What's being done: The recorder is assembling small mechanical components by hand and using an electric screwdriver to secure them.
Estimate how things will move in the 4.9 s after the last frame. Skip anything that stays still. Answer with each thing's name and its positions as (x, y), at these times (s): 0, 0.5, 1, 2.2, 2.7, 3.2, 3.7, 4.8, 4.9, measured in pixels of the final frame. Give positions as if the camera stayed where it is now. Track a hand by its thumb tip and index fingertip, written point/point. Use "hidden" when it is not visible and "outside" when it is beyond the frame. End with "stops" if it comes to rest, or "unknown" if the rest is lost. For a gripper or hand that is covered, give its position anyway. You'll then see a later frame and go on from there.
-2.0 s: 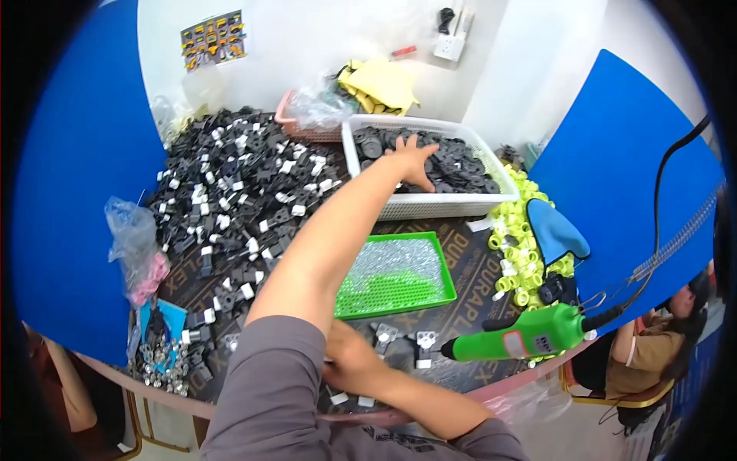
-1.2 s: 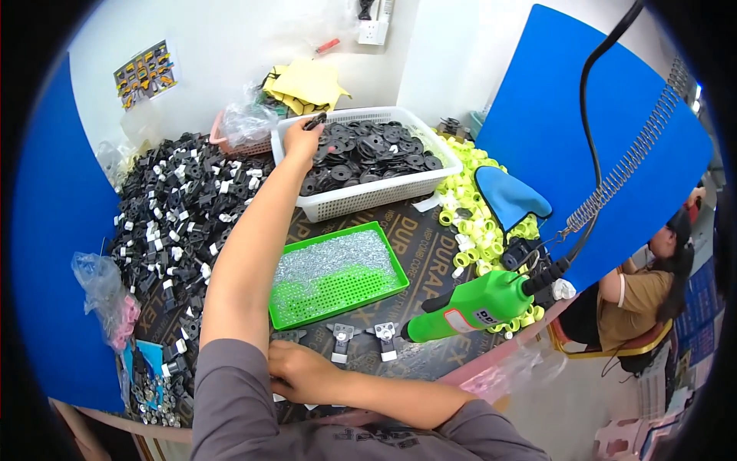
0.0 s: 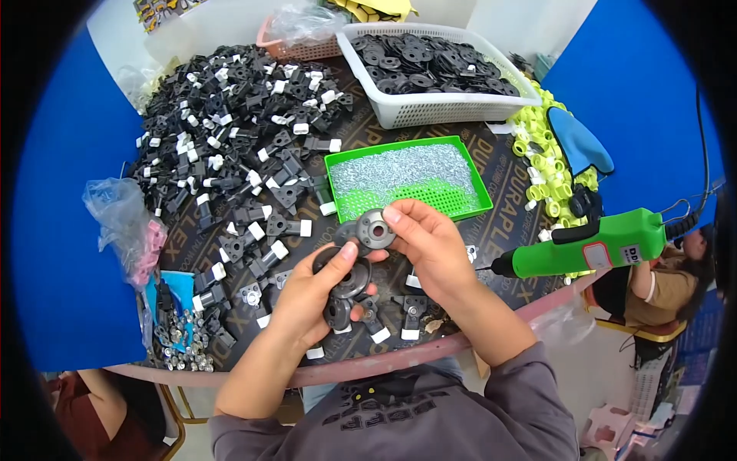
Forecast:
bunch of black plastic discs: (343, 280) (311, 263) (313, 266) (356, 298) (348, 286) (346, 286) (344, 286) (366, 315) (367, 317)
black plastic disc: (374, 229) (473, 300) (467, 257) hidden (462, 253) stops
black plastic disc: hidden (314, 223) (315, 230) (372, 259) (421, 240) (422, 253) (426, 255) hidden hidden
black plastic disc: hidden hidden hidden hidden hidden hidden hidden (364, 277) (379, 259)
left hand: (349, 242)/(364, 243) (312, 227)/(331, 229) (312, 232)/(325, 233) (370, 266)/(379, 263) (354, 246)/(374, 243) (352, 247)/(373, 245) (352, 248)/(374, 246) (385, 284)/(399, 281) (389, 293)/(402, 287)
right hand: (390, 214)/(384, 213) (458, 328)/(476, 310) (463, 276)/(474, 242) (427, 265)/(427, 242) (437, 254)/(439, 244) (432, 274)/(436, 263) (436, 272)/(429, 246) (378, 268)/(378, 251) (389, 255)/(391, 242)

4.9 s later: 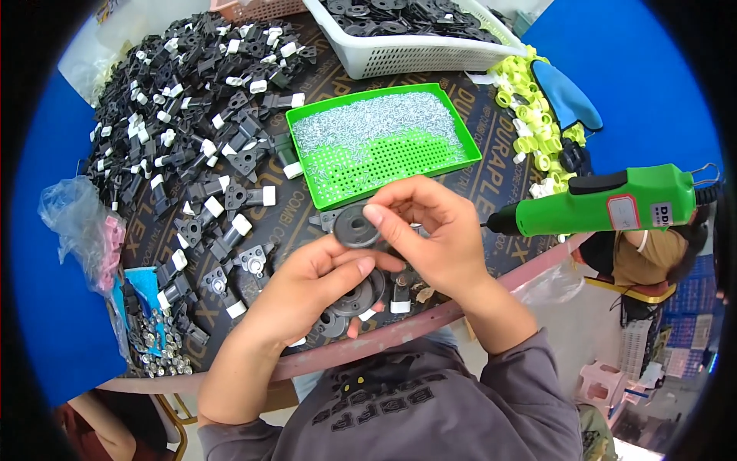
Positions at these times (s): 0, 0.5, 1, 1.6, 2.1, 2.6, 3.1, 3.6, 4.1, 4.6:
bunch of black plastic discs: (349, 296) (336, 283) (351, 304) (286, 270) (264, 247) (264, 249) (266, 249) (293, 256) (311, 266) (284, 265)
black plastic disc: (357, 226) (370, 232) (393, 267) (423, 306) (412, 315) (413, 311) (404, 277) stops
black plastic disc: hidden hidden hidden hidden hidden hidden hidden hidden (332, 232) (346, 217)
left hand: (373, 267)/(387, 257) (354, 245)/(356, 256) (389, 291)/(373, 295) (272, 205)/(307, 218) (243, 186)/(275, 187) (242, 187)/(274, 188) (246, 187)/(278, 190) (283, 204)/(310, 192) (324, 228)/(328, 187) (308, 225)/(315, 192)
right hand: (369, 220)/(370, 204) (376, 238)/(371, 197) (403, 298)/(387, 253) (425, 326)/(414, 292) (414, 334)/(399, 305) (414, 330)/(403, 295) (418, 297)/(394, 254) (423, 296)/(394, 258) (395, 240)/(396, 227) (350, 198)/(343, 187)

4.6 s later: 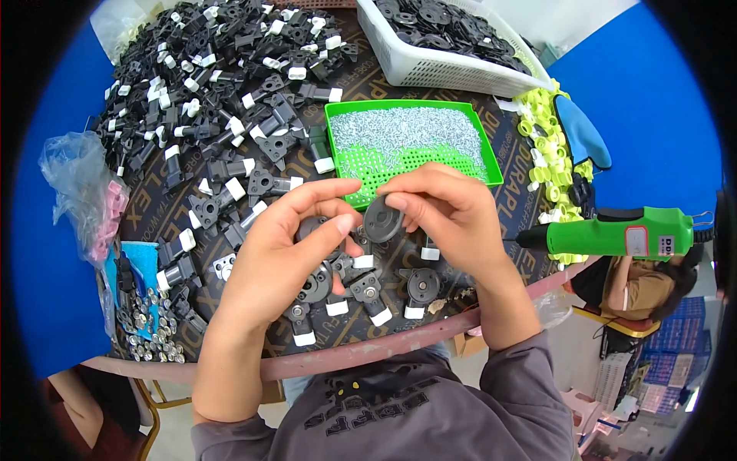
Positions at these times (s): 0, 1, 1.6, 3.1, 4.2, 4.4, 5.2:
bunch of black plastic discs: (313, 259) (262, 237) (246, 231) (325, 243) (295, 215) (294, 209) (318, 211)
black plastic disc: (383, 219) (375, 239) (367, 229) hidden (361, 225) stops
black plastic disc: hidden hidden hidden (377, 229) (372, 295) stops
black plastic disc: hidden hidden hidden hidden (296, 234) (297, 230) (341, 199)
left hand: (347, 222)/(355, 189) (248, 163)/(281, 161) (224, 164)/(258, 150) (361, 220)/(351, 231) (268, 161)/(300, 160) (268, 165)/(297, 163) (341, 195)/(344, 186)
right hand: (391, 201)/(385, 189) (380, 267)/(367, 221) (379, 255)/(364, 214) (382, 263)/(393, 240) (360, 285)/(367, 240) (315, 268)/(307, 203) (350, 221)/(347, 225)

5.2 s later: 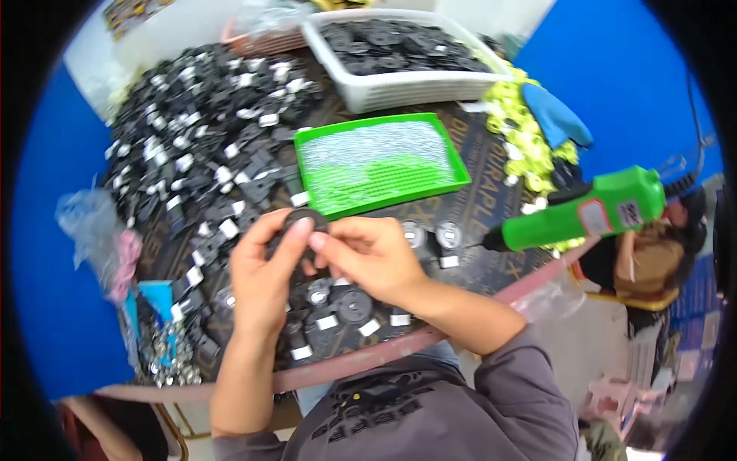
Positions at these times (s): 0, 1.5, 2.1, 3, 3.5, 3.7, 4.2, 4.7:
bunch of black plastic discs: (288, 240) (226, 255) (228, 230) (220, 233) (220, 232) (215, 234) (219, 237) (222, 238)
black plastic disc: (305, 227) (315, 298) (314, 292) (314, 290) (317, 284) (312, 288) stops
left hand: (304, 223)/(308, 216) (213, 214)/(224, 195) (225, 233)/(216, 182) (220, 231)/(207, 185) (221, 231)/(213, 186) (215, 232)/(205, 187) (220, 235)/(210, 188) (225, 235)/(218, 189)
right hand: (314, 244)/(314, 248) (323, 319)/(314, 279) (335, 309)/(318, 269) (336, 302)/(316, 271) (339, 297)/(321, 265) (333, 301)/(315, 268) stops

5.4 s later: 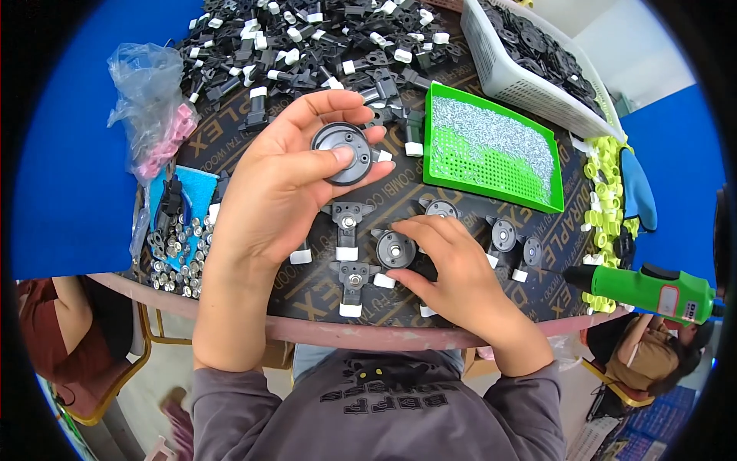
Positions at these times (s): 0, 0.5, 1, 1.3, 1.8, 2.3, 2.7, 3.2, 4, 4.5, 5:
bunch of black plastic discs: (341, 153) (367, 158) hidden (450, 105) (370, 137) (364, 133) (366, 137) (361, 133) (373, 149) (343, 164) (330, 182)
black plastic disc: hidden hidden hidden hidden (375, 137) (370, 134) (369, 138) (363, 134) (389, 134) (391, 143) (376, 158)
black bracket with white tip: (387, 271) (388, 271) (385, 275) (399, 271) (398, 276) (401, 276) (401, 275) (398, 276) (393, 274) stops
left hand: (349, 152)/(357, 100) (388, 163)/(420, 91) (490, 215)/(483, 106) (487, 102)/(490, 52) (399, 130)/(409, 89) (384, 127)/(400, 83) (386, 133)/(404, 93) (381, 127)/(400, 86) (396, 158)/(414, 101) (390, 112)/(395, 137) (393, 131)/(399, 153)
right hand: (399, 274)/(401, 227) (398, 273)/(404, 226) (397, 274)/(399, 229) (404, 270)/(403, 227) (411, 278)/(401, 230) (413, 279)/(402, 232) (414, 278)/(398, 230) (407, 280)/(398, 233) (444, 209)/(449, 180) (399, 165)/(414, 147) (392, 138)/(394, 116)

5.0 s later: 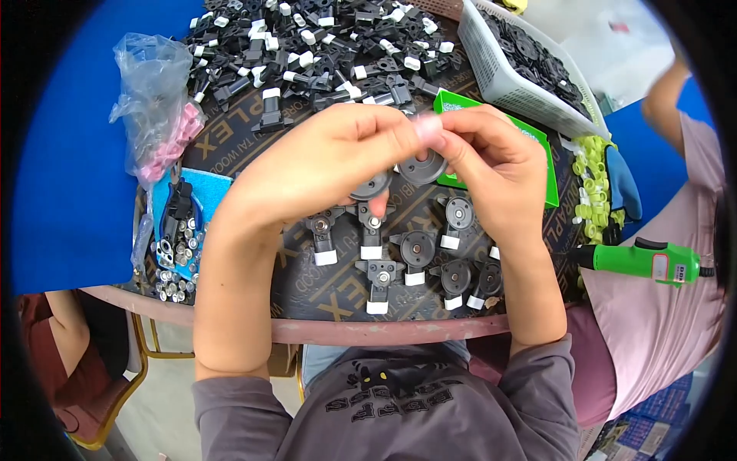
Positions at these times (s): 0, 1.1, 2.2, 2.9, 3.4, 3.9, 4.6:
black plastic disc: (421, 160) (392, 258) (375, 218) (386, 199) stops
black plastic disc: hidden (275, 88) (313, 89) (422, 153) (453, 178) (467, 189) (391, 315)
left hand: (433, 136)/(430, 156) (290, 44)/(303, 30) (328, 79)/(350, 45) (423, 113)/(437, 104) (437, 173)/(442, 140) (466, 194)/(447, 195) (377, 96)/(383, 98)
right hand: (428, 143)/(430, 123) (391, 276)/(388, 230) (387, 240)/(371, 199) (410, 184)/(437, 125) (431, 210)/(470, 156) (446, 215)/(484, 173) (401, 331)/(384, 299)

